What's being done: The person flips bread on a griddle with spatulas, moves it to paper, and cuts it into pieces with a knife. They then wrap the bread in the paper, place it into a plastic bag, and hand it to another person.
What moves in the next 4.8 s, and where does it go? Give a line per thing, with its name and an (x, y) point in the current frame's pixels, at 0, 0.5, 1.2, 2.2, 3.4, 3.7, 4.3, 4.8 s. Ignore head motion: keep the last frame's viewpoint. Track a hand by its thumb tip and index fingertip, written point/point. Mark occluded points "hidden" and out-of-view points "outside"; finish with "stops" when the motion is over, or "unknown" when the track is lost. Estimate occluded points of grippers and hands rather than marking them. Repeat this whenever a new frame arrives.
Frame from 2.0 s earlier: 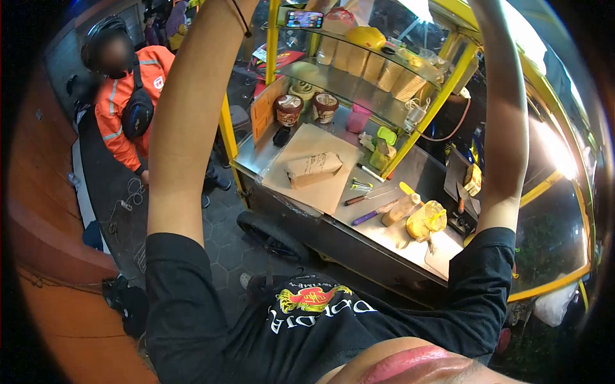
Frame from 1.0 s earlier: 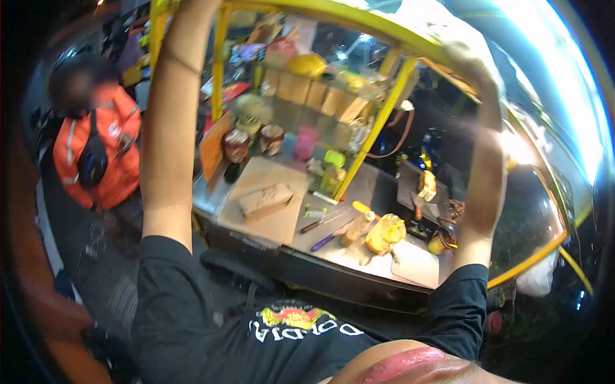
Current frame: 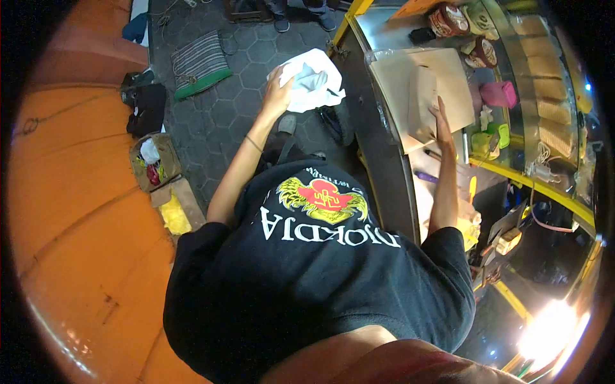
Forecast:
white plastic bag: (310, 82) outside outside (556, 153) hidden hidden hidden hidden
brown paper-wrapped parcel: (424, 102) (323, 35) hidden hidden hidden hidden hidden hidden
toasted bread loaf: (508, 241) (508, 241) (508, 241) (508, 241) (508, 240) (513, 245) (511, 250) (466, 131)
metal spatula with orange-brown handle: (491, 248) (491, 248) (491, 248) (491, 248) (515, 238) (505, 244) (490, 248) (490, 248)
metal spatula with dark wooden handle: hidden hidden hidden (490, 272) (504, 248) (505, 251) (508, 261) (476, 152)
left hand: (293, 73)/(292, 63) (305, 20)/(318, 15) outside (469, 224)/(456, 233) (512, 249)/(508, 241) (502, 260)/(494, 259) (471, 245)/(474, 258) (440, 293)/(438, 295)
right hand: (431, 106)/(433, 97) (338, 26)/(311, 25) outside (494, 286)/(490, 292) (508, 268)/(506, 264) (511, 274)/(510, 269) (518, 284)/(517, 277) (506, 179)/(498, 172)

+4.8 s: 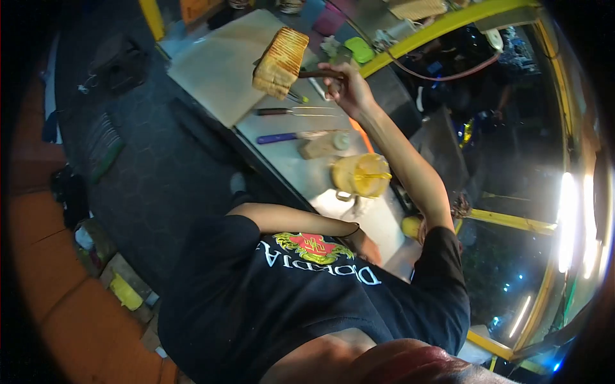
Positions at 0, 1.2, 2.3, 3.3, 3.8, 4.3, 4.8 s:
toasted bread loaf: (281, 62) (235, 43) stops
metal spatula with dark wooden handle: (306, 74) (435, 195) (435, 195) (435, 195) (435, 195) hidden hidden
purple-handled bread knife: (296, 136) (296, 136) (296, 136) (286, 139) (248, 74) (222, 99) (240, 99)
two-pronged fork with dark handle: (291, 111) (291, 111) hidden (282, 130) (188, 50) (186, 35) (192, 42)
left hand: (375, 262)/(377, 265) (375, 287)/(370, 284) (350, 233)/(339, 241) (265, 149)/(261, 138) (180, 59)/(183, 57) (169, 40)/(174, 48) (176, 44)/(179, 55)
right hand: (337, 64)/(321, 65) (437, 254)/(438, 254) (406, 282)/(415, 278) (269, 162)/(268, 157) (241, 89)/(236, 89) (222, 108)/(214, 112) (240, 114)/(234, 119)

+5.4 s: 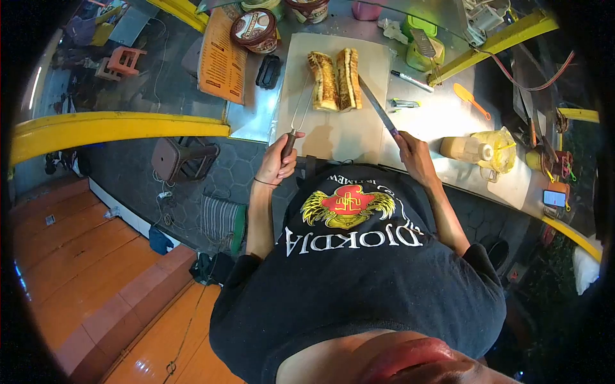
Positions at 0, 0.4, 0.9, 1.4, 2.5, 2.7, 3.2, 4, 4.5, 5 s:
toasted bread loaf: (334, 80) (339, 79) (344, 79) (345, 79) (340, 85) (339, 83) (340, 87) (342, 87) (354, 79) (354, 81)
purple-handled bread knife: (381, 113) (362, 114) (336, 111) (341, 111) (344, 149) (340, 127) (350, 161) (373, 116) (357, 134) (366, 163)
two-pronged fork with dark handle: (295, 123) (297, 114) (334, 87) (337, 86) (323, 97) (322, 97) (324, 99) (297, 98) (348, 86) (311, 106)
left hand: (284, 133)/(303, 133) (282, 130)/(295, 131) (321, 96)/(322, 91) (318, 101)/(319, 96) (308, 110)/(310, 102) (308, 113)/(309, 106) (310, 113)/(311, 106) (299, 115)/(307, 106) (341, 103)/(345, 84) (307, 116)/(310, 104)
right hand: (397, 137)/(395, 135) (373, 149)/(375, 137) (345, 130)/(352, 120) (349, 133)/(353, 124) (352, 164)/(355, 151) (350, 154)/(354, 143) (360, 191)/(365, 179) (369, 145)/(376, 130) (359, 141)/(353, 135) (367, 191)/(370, 172)

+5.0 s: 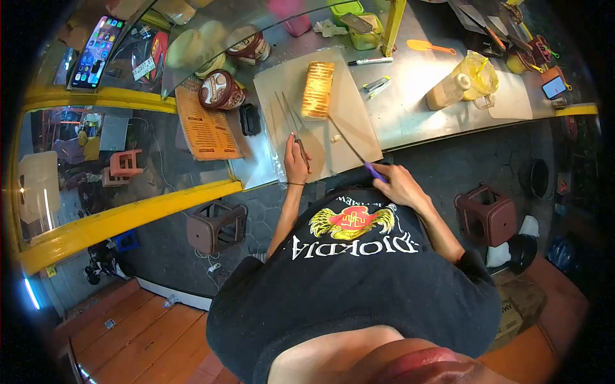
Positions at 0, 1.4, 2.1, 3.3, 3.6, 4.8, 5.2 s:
toasted bread loaf: (318, 90) (310, 74) (310, 78) stops
purple-handled bread knife: (356, 152) (363, 123) (327, 81) (328, 103) (325, 108) (332, 120) (315, 104)
two-pronged fork with dark handle: (295, 131) (288, 40) (304, 41) (288, 49) (293, 53) (276, 49) (288, 53)
left hand: (295, 140)/(294, 129) (301, 28)/(292, 42) (318, 31)/(313, 44) (299, 36)/(293, 49) (303, 38)/(304, 52) (290, 35)/(285, 48) (296, 40)/(294, 54)
right hand: (377, 177)/(372, 160) (381, 159)/(379, 142) (334, 102)/(337, 96) (343, 131)/(342, 117) (335, 131)/(336, 120) (349, 156)/(349, 144) (326, 126)/(324, 113)

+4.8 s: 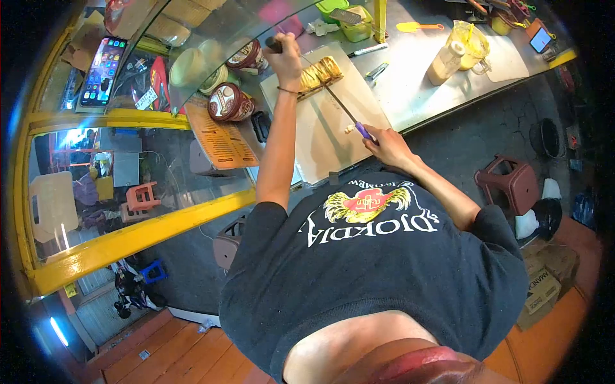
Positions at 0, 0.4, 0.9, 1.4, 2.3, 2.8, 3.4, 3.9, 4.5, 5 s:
purple-handled bread knife: (344, 108) (324, 96) (309, 87) (321, 109) (321, 111) (305, 100) (312, 113) (326, 137) (343, 120) (442, 93)
two-pronged fork with dark handle: (279, 47) (288, 52) (283, 56) (279, 58) (259, 65) (272, 70) (268, 70) (268, 69) (285, 62) (471, 119)
left hand: (289, 32)/(287, 45) (295, 39)/(295, 52) (291, 41)/(292, 57) (287, 42)/(290, 58) (257, 44)/(259, 60) (281, 53)/(284, 70) (275, 52)/(281, 66) (276, 51)/(281, 66) (297, 40)/(297, 59) (448, 142)/(449, 114)
right hand: (368, 140)/(365, 129) (340, 115)/(336, 104) (320, 104)/(324, 103) (334, 126)/(331, 114) (346, 135)/(341, 120) (319, 116)/(322, 115) (322, 128)/(325, 122) (351, 164)/(345, 148) (360, 133)/(353, 140) (444, 108)/(438, 112)

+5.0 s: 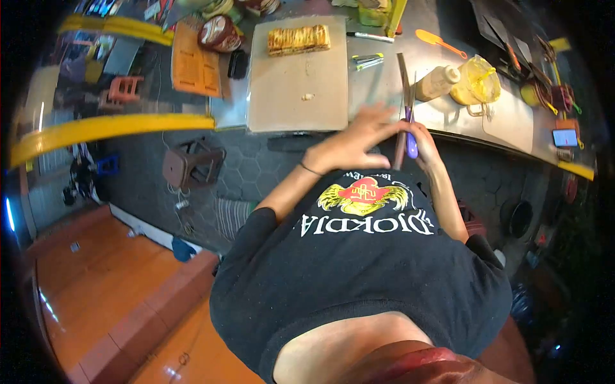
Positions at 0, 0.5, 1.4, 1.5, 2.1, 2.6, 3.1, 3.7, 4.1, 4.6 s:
purple-handled bread knife: (407, 106) (403, 75) (401, 68) stops
two-pronged fork with dark handle: (403, 139) (379, 62) stops
brown wrapping paper sheet: (298, 77) (300, 79) (299, 64) (292, 71) (297, 58) (309, 67) (309, 71) (304, 59) (315, 55) (320, 59)
left hand: (381, 152)/(396, 126) (260, 118)/(248, 115) (296, 117)/(287, 105) (293, 120)/(286, 107) (248, 60)/(251, 59) (295, 83)/(297, 48) (296, 87)/(299, 54) (275, 51)/(276, 54) (335, 33)/(342, 36) (346, 41)/(347, 39)
right hand: (403, 121)/(396, 122) (396, 95)/(405, 96) (309, 107)/(310, 107) (307, 114)/(311, 113) (303, 87)/(279, 61) (326, 78)/(311, 45) (327, 82)/(313, 53) (339, 37)/(347, 33) (331, 64)/(342, 50) (342, 61)/(342, 49)

